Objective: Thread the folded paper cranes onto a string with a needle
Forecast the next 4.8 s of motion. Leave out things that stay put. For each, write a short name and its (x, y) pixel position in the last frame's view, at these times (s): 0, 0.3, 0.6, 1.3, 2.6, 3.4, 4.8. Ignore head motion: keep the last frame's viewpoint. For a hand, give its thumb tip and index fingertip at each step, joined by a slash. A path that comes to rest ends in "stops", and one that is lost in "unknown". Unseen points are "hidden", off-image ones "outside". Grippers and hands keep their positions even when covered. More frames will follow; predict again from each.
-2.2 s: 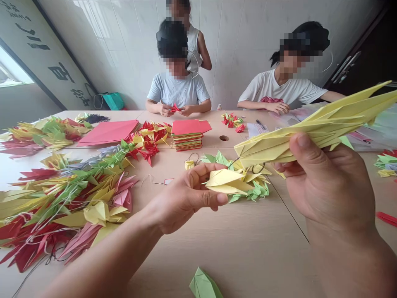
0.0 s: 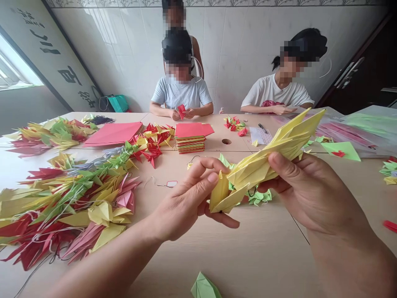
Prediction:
strung bunch of yellow paper cranes: (264, 163) (270, 158) (271, 156) (284, 152) (271, 162) (274, 154) (286, 156)
left hand: (218, 171)/(225, 175) (214, 171)/(216, 173) (217, 173)/(218, 177) (218, 172)/(216, 178) (222, 175)/(218, 178) (229, 183)/(222, 166) (214, 163)/(225, 164)
right hand: (267, 155)/(257, 161) (275, 147)/(265, 153) (276, 148)/(266, 152) (284, 145)/(279, 144) (257, 171)/(250, 179) (267, 152)/(260, 150) (263, 163)/(251, 157)

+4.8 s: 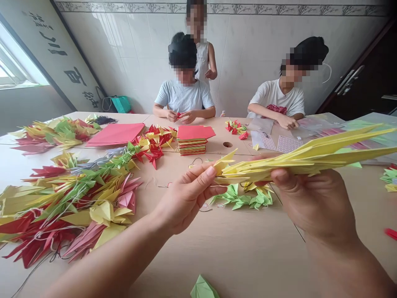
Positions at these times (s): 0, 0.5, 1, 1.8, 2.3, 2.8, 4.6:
strung bunch of yellow paper cranes: (288, 161) (258, 165) (239, 181) (237, 193) (237, 202) (227, 207) (241, 175)
left hand: (218, 165)/(229, 167) (238, 190)/(237, 194) (240, 199)/(246, 213) (243, 209)/(252, 213) (245, 224)/(255, 223) (243, 196)/(242, 211) (204, 174)/(213, 165)
right hand: (266, 167)/(254, 161) (245, 175)/(246, 183) (238, 189)/(233, 180) (243, 200)/(239, 198) (271, 199)/(231, 182) (240, 201)/(218, 189) (241, 164)/(233, 182)

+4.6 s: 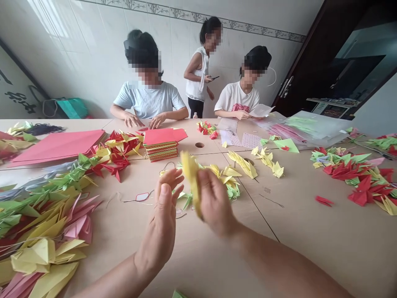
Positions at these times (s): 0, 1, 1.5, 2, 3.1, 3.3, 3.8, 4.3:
strung bunch of yellow paper cranes: (192, 182) (251, 152) (254, 151) (257, 150) (263, 149) stops
left hand: (167, 183)/(179, 171) (214, 228)/(215, 203) unknown
right hand: (202, 167)/(198, 186) (251, 155)/(253, 153) unknown

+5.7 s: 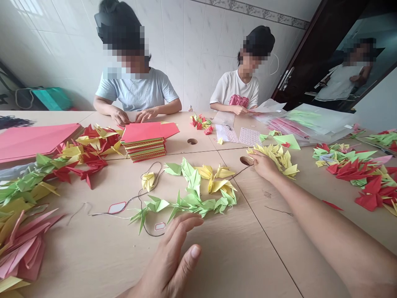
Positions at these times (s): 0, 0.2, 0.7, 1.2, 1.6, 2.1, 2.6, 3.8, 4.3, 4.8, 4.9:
strung bunch of yellow paper cranes: (257, 155) (257, 156) (257, 155) (256, 158) (255, 168) (248, 164) (257, 176) (233, 225) (227, 226) (231, 227) (235, 228)
left hand: (196, 246)/(203, 223) (197, 248)/(204, 225) (197, 247)/(205, 225) (198, 247)/(206, 227) (196, 244)/(204, 226) (199, 244)/(206, 225) (198, 247)/(207, 227) (206, 243)/(208, 252) (196, 226)/(195, 242) (192, 220)/(191, 236) (192, 220)/(190, 236)
right hand: (247, 158)/(247, 153) (249, 158)/(249, 153) (251, 161)/(249, 156) (247, 158)/(245, 153) (248, 156)/(247, 152) (243, 166)/(243, 164) (239, 187)/(238, 192) (239, 236)/(228, 203) (232, 236)/(227, 216) (230, 236)/(222, 219) (233, 235)/(226, 218)

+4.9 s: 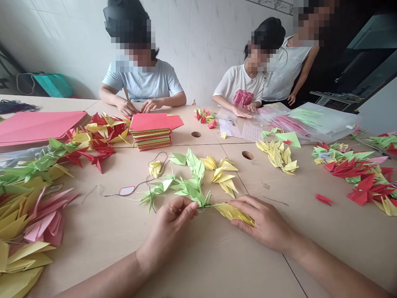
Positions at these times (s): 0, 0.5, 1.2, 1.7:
strung bunch of yellow paper cranes: (234, 214) (239, 214) (266, 222) (272, 196)
left hand: (198, 202)/(195, 216) (197, 199)/(193, 215) (210, 226)/(196, 242) (225, 291)/(229, 274)
right hand: (233, 218)/(227, 204) (238, 216)/(232, 203) (264, 224)/(258, 212) (266, 197)/(268, 192)

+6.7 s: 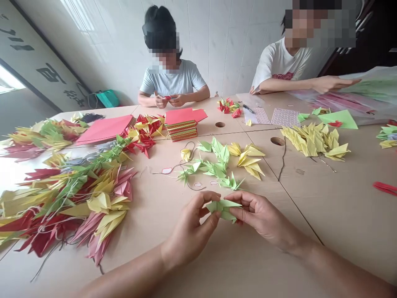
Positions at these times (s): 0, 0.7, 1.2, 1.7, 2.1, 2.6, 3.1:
single green paper crane: (222, 209) (227, 213) (228, 215) (228, 216) (228, 224) (227, 219) (223, 205)
left hand: (219, 211)/(219, 202) (228, 218)/(217, 211) (227, 214)/(220, 212) (227, 217)/(226, 220) (236, 231)/(223, 232) (227, 222)/(215, 227) (209, 195)/(196, 207)
right hand: (226, 206)/(221, 202) (227, 215)/(237, 223) (228, 216)/(241, 225) (229, 212)/(237, 226) (228, 231)/(244, 234) (228, 214)/(239, 228) (234, 208)/(243, 219)

